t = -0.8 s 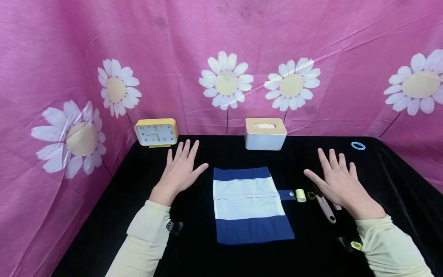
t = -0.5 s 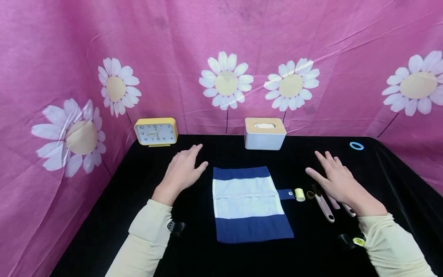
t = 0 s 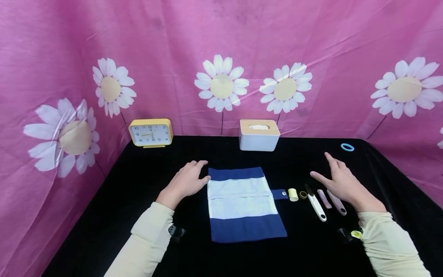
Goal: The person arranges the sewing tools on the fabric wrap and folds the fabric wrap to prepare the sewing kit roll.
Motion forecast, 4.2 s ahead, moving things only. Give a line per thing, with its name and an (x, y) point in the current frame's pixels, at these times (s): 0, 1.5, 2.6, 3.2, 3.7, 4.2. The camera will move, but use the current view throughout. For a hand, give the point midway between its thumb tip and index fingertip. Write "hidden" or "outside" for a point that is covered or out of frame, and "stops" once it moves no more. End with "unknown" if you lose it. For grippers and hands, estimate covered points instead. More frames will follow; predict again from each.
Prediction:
white thread snips with black tip: (335, 200) (336, 200) (313, 193) (294, 186) (279, 184) (271, 182)
left hand: (212, 170) (218, 186) stops
right hand: (328, 162) (333, 185) (312, 179) (294, 174) (280, 171) (272, 169)

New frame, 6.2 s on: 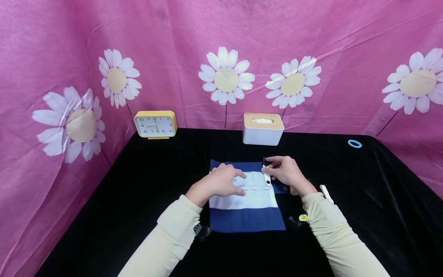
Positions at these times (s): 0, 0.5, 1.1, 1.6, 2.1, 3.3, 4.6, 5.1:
left hand: (251, 188) (269, 193) (272, 192) (271, 191) (270, 191) (271, 190) (270, 191) (264, 192)

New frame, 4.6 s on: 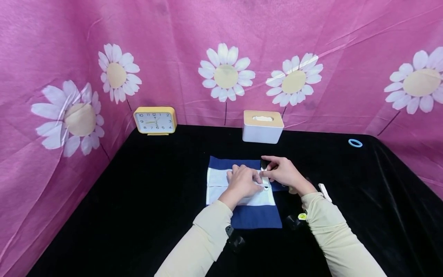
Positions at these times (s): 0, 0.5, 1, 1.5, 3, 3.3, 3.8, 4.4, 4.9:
white thread snips with black tip: (264, 174) (265, 178) (265, 180) (265, 181) (266, 187) stops
left hand: (268, 189) (262, 189) (252, 184) (226, 182) (219, 185) stops
right hand: (267, 166) (266, 170) (266, 171) (267, 171) (268, 175) stops

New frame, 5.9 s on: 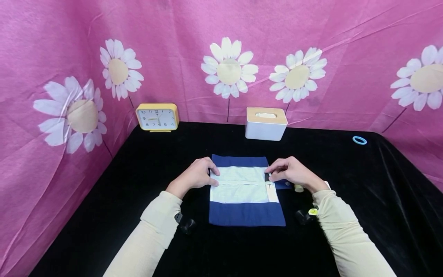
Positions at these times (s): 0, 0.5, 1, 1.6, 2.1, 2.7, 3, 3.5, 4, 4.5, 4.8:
small white needle case: hidden hidden hidden (329, 191) (329, 191) (329, 191) (329, 191) (330, 190) (328, 184) (307, 177) (291, 173)
right hand: (273, 177) (273, 171) (282, 160) (321, 170) (333, 176) (336, 185) (335, 186) (335, 186) (332, 179) (311, 171) (295, 167)

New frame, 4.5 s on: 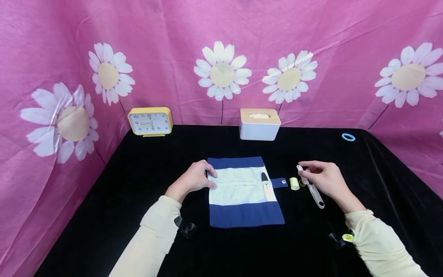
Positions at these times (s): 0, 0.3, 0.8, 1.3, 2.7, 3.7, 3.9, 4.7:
small white needle case: (302, 175) (287, 172) (268, 171) (262, 172) (254, 173) stops
left hand: (220, 185) (220, 185) (220, 185) (220, 185) (221, 185) (221, 185) (223, 184) (256, 185)
right hand: (306, 169) (290, 166) (271, 167) (266, 168) (257, 171) stops

